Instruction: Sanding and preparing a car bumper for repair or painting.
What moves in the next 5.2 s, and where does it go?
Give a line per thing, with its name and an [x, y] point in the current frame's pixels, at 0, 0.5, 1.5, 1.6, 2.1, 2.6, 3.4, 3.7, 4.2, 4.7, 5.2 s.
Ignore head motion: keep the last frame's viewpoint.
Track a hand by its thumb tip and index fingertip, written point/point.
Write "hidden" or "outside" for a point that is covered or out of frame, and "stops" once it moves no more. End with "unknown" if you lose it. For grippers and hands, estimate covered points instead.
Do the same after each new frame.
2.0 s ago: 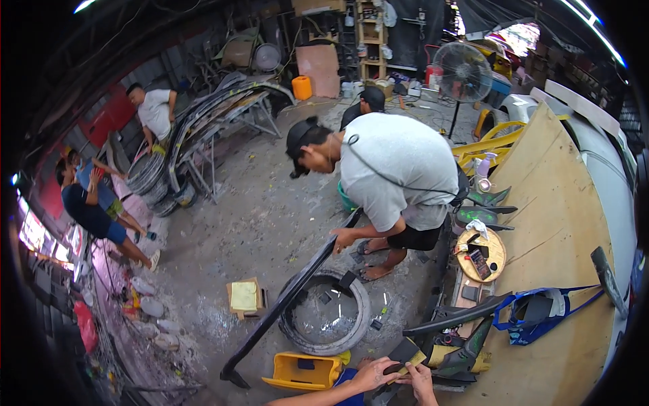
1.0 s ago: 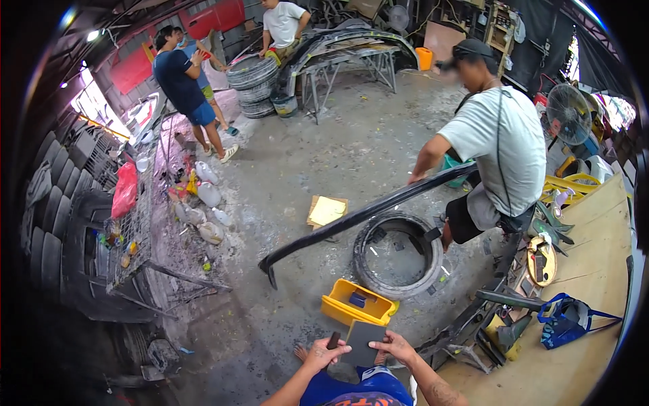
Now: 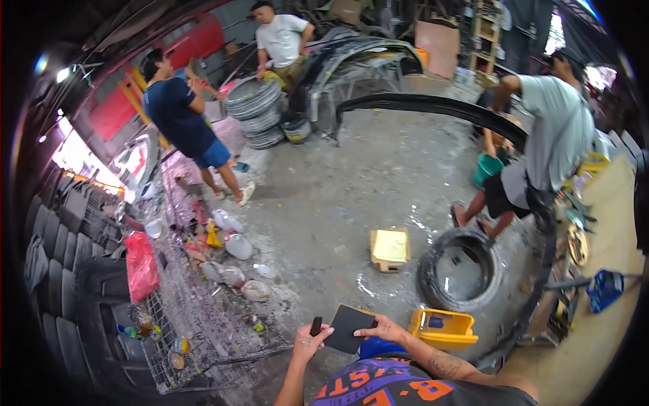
large dark sandpaper sheet with yellow backing: [349, 329] [322, 217] [366, 96] [365, 90] [381, 71] [404, 59] [433, 45] [444, 47] [458, 50] stops
thin dark sanding block: [316, 326] [293, 216] [354, 87] [353, 83] [374, 64] [400, 50] [433, 41] [444, 43] [457, 45] stops
left hand: [331, 328]/[327, 328] [307, 218]/[305, 222] [359, 89]/[356, 92] [359, 85]/[356, 88] [377, 67]/[375, 67] [402, 53]/[400, 54] [435, 43]/[434, 43] [447, 46]/[446, 45] [460, 47]/[458, 48] stops
right hand: [355, 331]/[355, 323] [327, 217]/[331, 212] [390, 93]/[398, 92] [399, 79]/[406, 78] [402, 58]/[409, 62] [413, 49]/[419, 51] [439, 43]/[440, 47] [451, 46]/[451, 50] [463, 52]/[463, 56] stops

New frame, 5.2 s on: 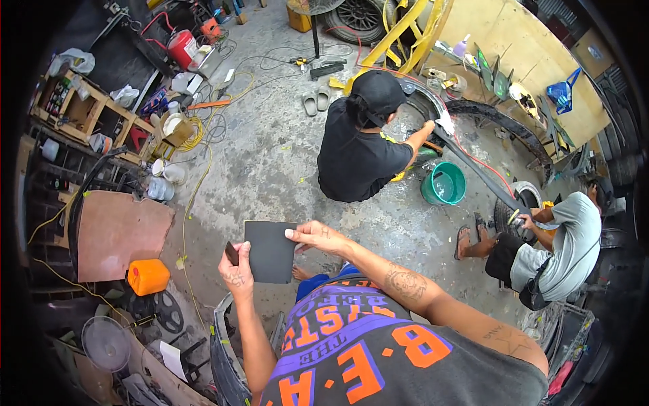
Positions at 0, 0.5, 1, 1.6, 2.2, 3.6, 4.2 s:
large dark sandpaper sheet with yellow backing: [270, 252] [272, 254] [291, 343] outside outside outside outside
thin dark sanding block: [232, 254] [232, 265] [278, 369] outside outside outside outside
left hand: [245, 244]/[244, 248] [245, 252]/[246, 256] [276, 362]/[277, 362] outside outside/[420, 405] outside outside
right hand: [287, 231]/[288, 247] [296, 248]/[299, 262] [311, 325]/[327, 312] [346, 397]/[354, 387] [388, 401]/[391, 395] outside outside

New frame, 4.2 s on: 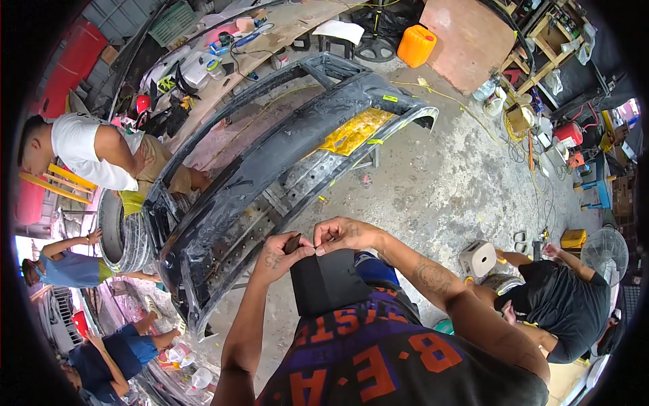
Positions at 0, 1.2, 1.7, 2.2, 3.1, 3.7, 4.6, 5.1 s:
large dark sandpaper sheet with yellow backing: [327, 281] [374, 237] [374, 226] [370, 224] [361, 248] [374, 205] [380, 210] [379, 210]
thin dark sanding block: [292, 244] [341, 212] [337, 204] [333, 203] [323, 239] [341, 173] [354, 167] [365, 167]
yellow-green tape strip: [375, 141] [373, 140] [371, 137] [395, 114] hidden hidden hidden hidden
left hand: [313, 249]/[307, 248] [361, 219]/[351, 218] [358, 209]/[350, 209] [352, 206]/[345, 207] [343, 234]/[338, 237] [362, 182]/[354, 182] [375, 182]/[365, 178] [385, 184]/[372, 180]
right hand: [320, 252]/[319, 250] [376, 146]/[374, 141] [373, 138]/[370, 137] [399, 118]/[393, 118] [355, 162]/[354, 162] [402, 154]/[393, 155] [380, 180]/[383, 175] [388, 188]/[393, 170]

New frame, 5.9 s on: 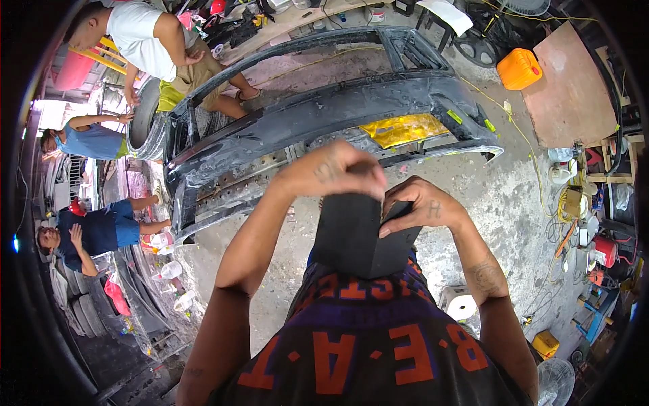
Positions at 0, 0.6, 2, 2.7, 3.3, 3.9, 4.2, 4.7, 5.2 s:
large dark sandpaper sheet with yellow backing: [353, 233] [356, 206] [304, 202] [284, 224] [414, 191] [456, 202] [438, 196] [420, 197] [406, 199]
small dark sandpaper piece: [400, 235] [412, 218] [425, 193] [427, 126] stops
thin dark sanding block: [340, 184] [321, 178] [259, 194] [242, 225] [389, 216] [411, 192] [402, 198] [380, 203] [367, 206]
left hand: [375, 188]/[375, 182] [348, 182]/[342, 186] [285, 186]/[276, 191] [266, 210]/[260, 213] [393, 200]/[402, 187] [434, 227]/[434, 174] [424, 212]/[410, 201] [402, 207]/[397, 206] [391, 210]/[383, 207]
right hand: [387, 233]/[387, 220] [419, 209]/[416, 200] [442, 188]/[435, 191] [433, 137]/[429, 142] [436, 223]/[409, 197] [464, 219]/[460, 192] [446, 201]/[448, 181] [433, 192]/[428, 182] [435, 185]/[423, 185]

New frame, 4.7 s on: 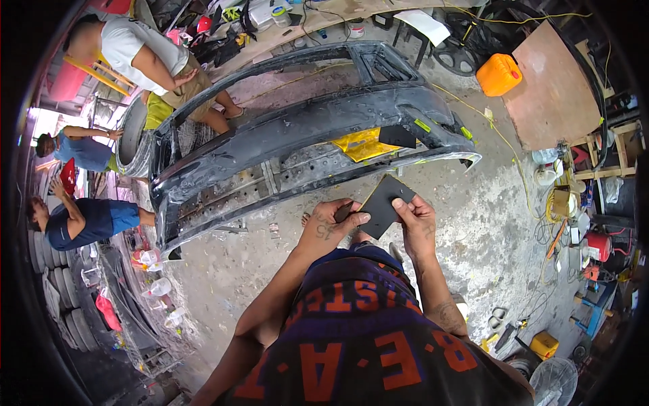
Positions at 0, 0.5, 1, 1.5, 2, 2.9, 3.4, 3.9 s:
large dark sandpaper sheet with yellow backing: [384, 206] [371, 208] [312, 226] [244, 270] [193, 276] [190, 319] [168, 229] [199, 240]
thin dark sanding block: [344, 213] [332, 217] [280, 244] [225, 287] [189, 293] [185, 304] [183, 307] [174, 246]
left hand: [366, 216]/[361, 215] [355, 219]/[348, 218] [294, 243]/[292, 244] [231, 286]/[233, 286] [189, 290]/[193, 291] [204, 340]/[205, 336] [178, 299]/[183, 298] [174, 238]/[176, 238]
right hand: [396, 200]/[392, 190] [399, 193]/[388, 193] [328, 216]/[340, 227] [257, 273]/[275, 278] [205, 287]/[213, 291] [189, 322]/[195, 319] [165, 233]/[169, 217] [193, 237]/[204, 219]

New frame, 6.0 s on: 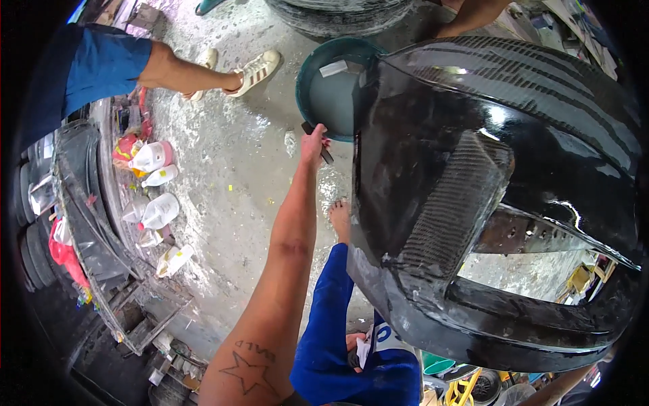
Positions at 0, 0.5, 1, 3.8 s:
thin dark sanding block: [317, 143] [321, 188] [325, 210] hidden
dark teal water bucket: [340, 89] [330, 129] [333, 137] [362, 187]
left hand: [323, 125]/[326, 132] [323, 171]/[325, 173] [334, 187]/[337, 198] [362, 226]/[364, 228]

